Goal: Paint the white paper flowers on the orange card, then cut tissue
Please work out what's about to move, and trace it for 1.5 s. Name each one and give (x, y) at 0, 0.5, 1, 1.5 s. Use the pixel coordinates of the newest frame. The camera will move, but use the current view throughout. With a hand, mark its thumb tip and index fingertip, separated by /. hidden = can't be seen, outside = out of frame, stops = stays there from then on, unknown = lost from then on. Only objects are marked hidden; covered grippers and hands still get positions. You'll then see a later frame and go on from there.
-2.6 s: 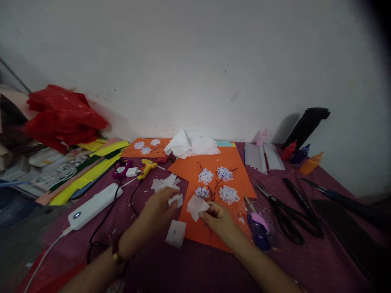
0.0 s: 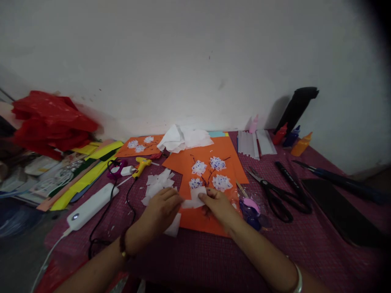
stack of white tissue squares: (197, 196) (196, 198) (195, 204) (197, 205)
small white tissue piece: (186, 203) (166, 187) (160, 182) (152, 186)
left hand: (179, 201)/(183, 205) (168, 188)/(165, 197) (157, 189)/(163, 180) (194, 209)/(195, 205)
right hand: (195, 194)/(197, 197) (194, 197)/(197, 202) (197, 205)/(193, 202) (199, 206)/(191, 205)

